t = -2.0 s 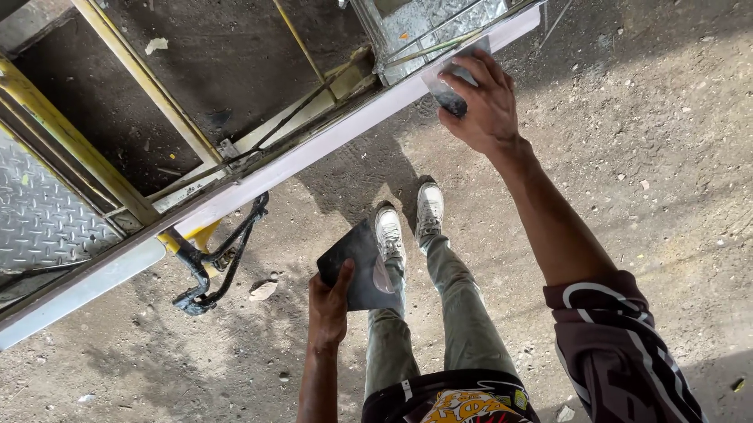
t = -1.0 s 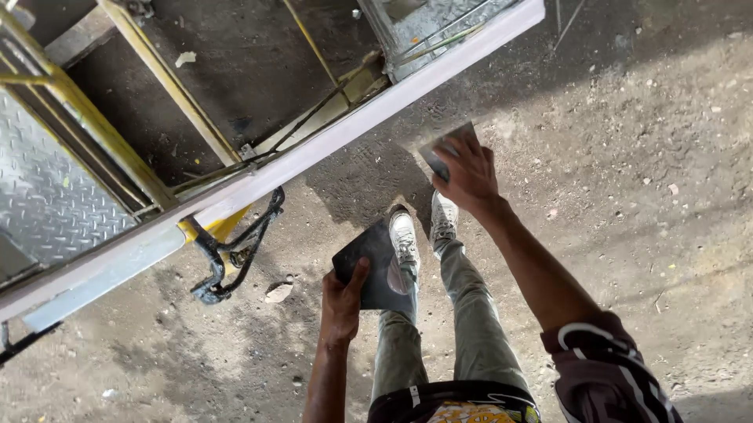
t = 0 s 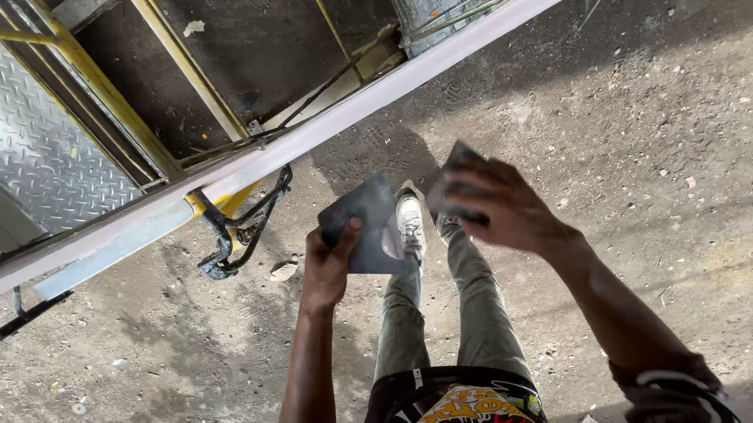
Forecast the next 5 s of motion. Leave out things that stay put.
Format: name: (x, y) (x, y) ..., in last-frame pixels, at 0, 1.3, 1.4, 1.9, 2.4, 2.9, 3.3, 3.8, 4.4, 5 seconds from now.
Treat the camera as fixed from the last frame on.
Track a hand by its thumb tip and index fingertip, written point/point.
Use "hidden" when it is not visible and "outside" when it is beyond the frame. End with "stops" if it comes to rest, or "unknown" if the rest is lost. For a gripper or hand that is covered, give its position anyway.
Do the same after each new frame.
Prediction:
metal putty plate with pink filler blob: (365, 228) (370, 263) (370, 263) (382, 250) (424, 250) (493, 237) (471, 239) (418, 249) (406, 265) (349, 296)
small metal putty scraper: (459, 182) (431, 81) (433, 79) (441, 205) (521, 245) (502, 287) (523, 280) (508, 236) (501, 240) (451, 265)
left hand: (356, 223)/(367, 233) (360, 256)/(353, 284) (359, 257)/(352, 285) (374, 243)/(371, 272) (416, 255)/(419, 275) (493, 250)/(497, 226) (464, 242)/(470, 256) (406, 244)/(415, 245) (396, 258)/(398, 279) (332, 295)/(343, 291)
right hand: (460, 224)/(446, 203) (413, 114)/(418, 79) (414, 113)/(419, 78) (436, 229)/(431, 193) (507, 289)/(503, 251) (489, 316)/(480, 279) (504, 325)/(511, 298) (502, 274)/(492, 244) (499, 274)/(484, 243) (452, 302)/(440, 272)

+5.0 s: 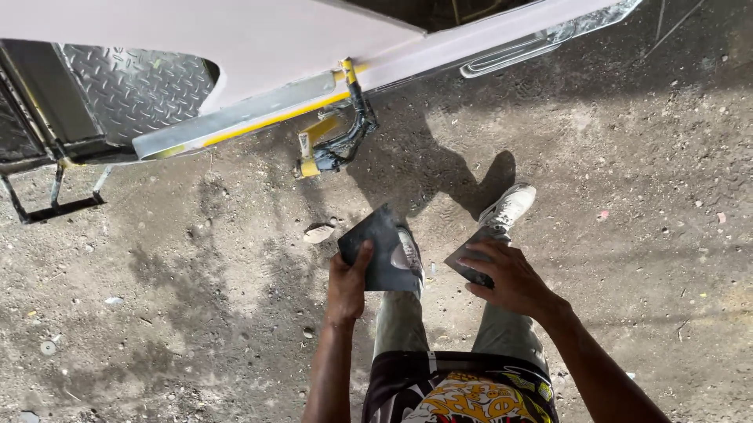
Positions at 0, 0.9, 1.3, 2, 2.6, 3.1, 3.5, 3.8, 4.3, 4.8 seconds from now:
metal putty plate with pink filler blob: (381, 251) (356, 261) (314, 256) (192, 248) (188, 275) (200, 276) (205, 276) (202, 275) (203, 279) (208, 282)
small metal putty scraper: (475, 256) (440, 254) (412, 252) (210, 285) (257, 124) (273, 151) (252, 109) (257, 121) (255, 95) (248, 133)
left hand: (367, 244)/(377, 246) (347, 254)/(361, 258) (305, 249)/(321, 260) (182, 244)/(202, 243) (179, 272)/(191, 274) (191, 270)/(205, 275) (196, 272)/(212, 280) (191, 270)/(211, 276) (192, 276)/(209, 285) (197, 278)/(213, 286)
right hand: (468, 290)/(463, 261) (441, 287)/(429, 260) (411, 282)/(402, 256) (219, 323)/(198, 302) (255, 136)/(253, 106) (270, 173)/(278, 140) (250, 130)/(252, 93) (255, 146)/(261, 109) (255, 111)/(250, 77) (250, 161)/(250, 119)

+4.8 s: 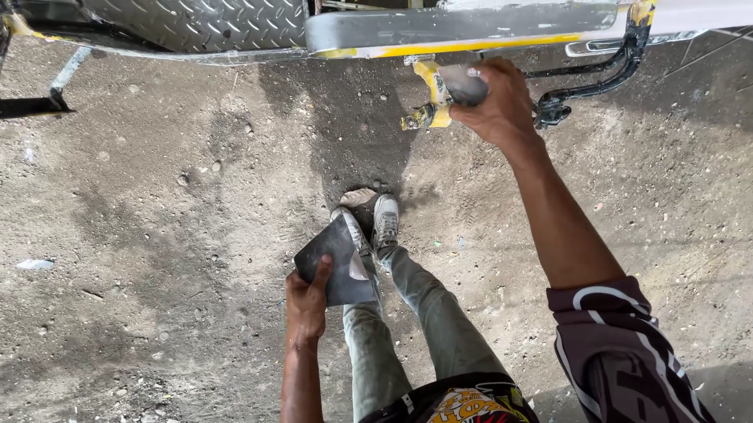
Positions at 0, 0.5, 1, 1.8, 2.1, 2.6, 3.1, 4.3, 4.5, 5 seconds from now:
metal putty plate with pink filler blob: (337, 264) (325, 266) (320, 268) (354, 233) (374, 230) (441, 204) (438, 224) (505, 208) (506, 202) (489, 189)
small metal putty scraper: (464, 85) (463, 55) (469, 56) (419, 241) (459, 216) (457, 239) (499, 250) (522, 174) (522, 168) (506, 160)
left hand: (326, 260)/(336, 271) (318, 261)/(326, 275) (311, 263)/(322, 276) (346, 232)/(357, 237) (360, 223)/(364, 214) (444, 211)/(433, 192) (435, 222)/(437, 231) (510, 194)/(499, 195) (511, 188)/(500, 190) (497, 173)/(483, 174)
right hand: (449, 116)/(471, 72) (443, 81)/(469, 39) (446, 75)/(476, 45) (421, 282)/(417, 238) (454, 265)/(443, 241) (451, 281)/(441, 246) (490, 301)/(500, 259) (525, 255)/(542, 214) (517, 248)/(537, 203) (527, 251)/(527, 213)

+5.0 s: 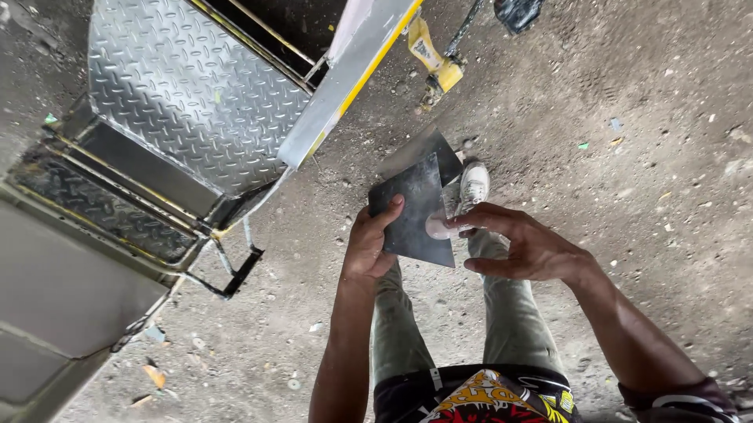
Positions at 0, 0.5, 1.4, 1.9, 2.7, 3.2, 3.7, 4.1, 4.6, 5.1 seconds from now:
metal putty plate with pink filler blob: (412, 211) (367, 244) (373, 263) (368, 263) (405, 176) (393, 175) (362, 236) (362, 240) (362, 236) (370, 239)
small metal putty scraper: (424, 155) (380, 186) (386, 214) (378, 212) (415, 125) (410, 113) (372, 174) (369, 182) (368, 182) (376, 186)
left hand: (398, 200)/(406, 194) (354, 233)/(362, 224) (367, 250)/(363, 237) (360, 250)/(357, 241) (396, 161)/(392, 153) (382, 160)/(382, 147) (351, 221)/(348, 213) (350, 228)/(347, 219) (348, 225)/(349, 217) (361, 228)/(353, 214)
right hand: (468, 269)/(448, 225) (430, 136)/(433, 88) (394, 97)/(413, 44) (376, 132)/(400, 78) (465, 233)/(440, 190) (460, 203)/(448, 164) outside outside outside (363, 14)/outside

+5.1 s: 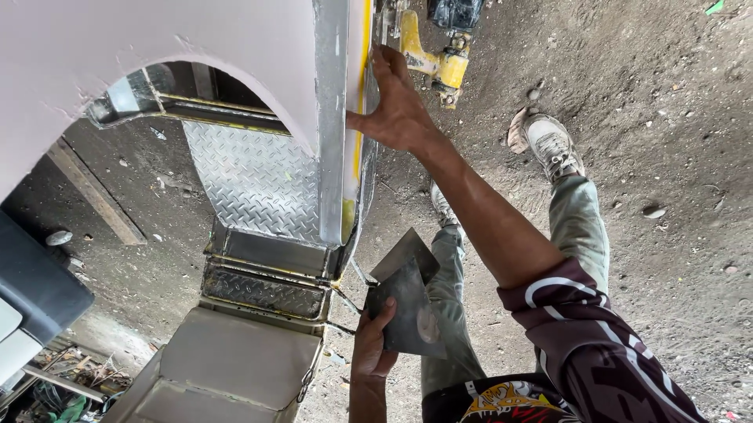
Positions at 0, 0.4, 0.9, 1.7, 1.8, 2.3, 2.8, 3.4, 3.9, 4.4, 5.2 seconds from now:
metal putty plate with pink filler blob: (405, 311) (408, 297) (441, 313) (444, 332) (434, 329) (399, 322) (412, 294) (417, 278) (415, 271) (412, 265) (414, 298)
small metal putty scraper: (406, 256) (403, 246) (435, 256) (438, 271) (430, 270) (387, 271) (403, 249) (407, 231) (405, 223) (399, 218) (402, 257)
left hand: (391, 304)/(390, 285) (390, 292)/(395, 276) (419, 306)/(429, 289) (427, 326)/(437, 311) (418, 324)/(428, 312) (384, 321)/(388, 307) (399, 295)/(400, 283) (402, 279)/(405, 268) (400, 272)/(399, 261) (397, 266)/(397, 255) (401, 301)/(404, 287)
right hand: (342, 123)/(374, 40) (464, 213)/(467, 143) (490, 329)/(454, 285) (502, 257)/(510, 208) (487, 249)/(490, 205) (401, 220)/(369, 222) (407, 178)/(367, 180) (405, 61)/(398, 30) (390, 81)/(366, 47) (366, 102)/(329, 79) (378, 184)/(345, 197)

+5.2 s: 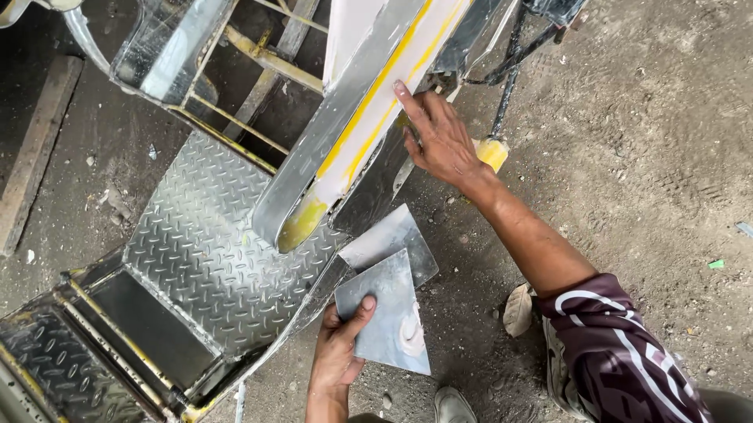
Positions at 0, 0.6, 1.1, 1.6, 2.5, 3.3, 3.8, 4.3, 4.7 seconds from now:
metal putty plate with pink filler blob: (384, 313) (375, 343) (382, 346) (392, 338) (392, 329) (394, 335) (401, 332) (408, 332) (406, 329)
small metal putty scraper: (391, 243) (390, 269) (399, 271) (409, 265) (409, 262) (410, 268) (417, 262) stops
left hand: (367, 306)/(371, 298) (359, 334)/(365, 322) (367, 336)/(372, 325) (377, 327)/(381, 323) (378, 318)/(380, 319) (380, 323)/(380, 326) (389, 320)/(389, 320) (395, 323)/(397, 326) (395, 320)/(397, 323)
right hand: (409, 132)/(401, 82) (360, 211)/(327, 187) (389, 185)/(351, 165) (440, 106)/(427, 56) (462, 39)/(481, 2) (464, 47)/(475, 44) (444, 93)/(461, 34) (436, 126)/(461, 72) (483, 36)/(493, 4)

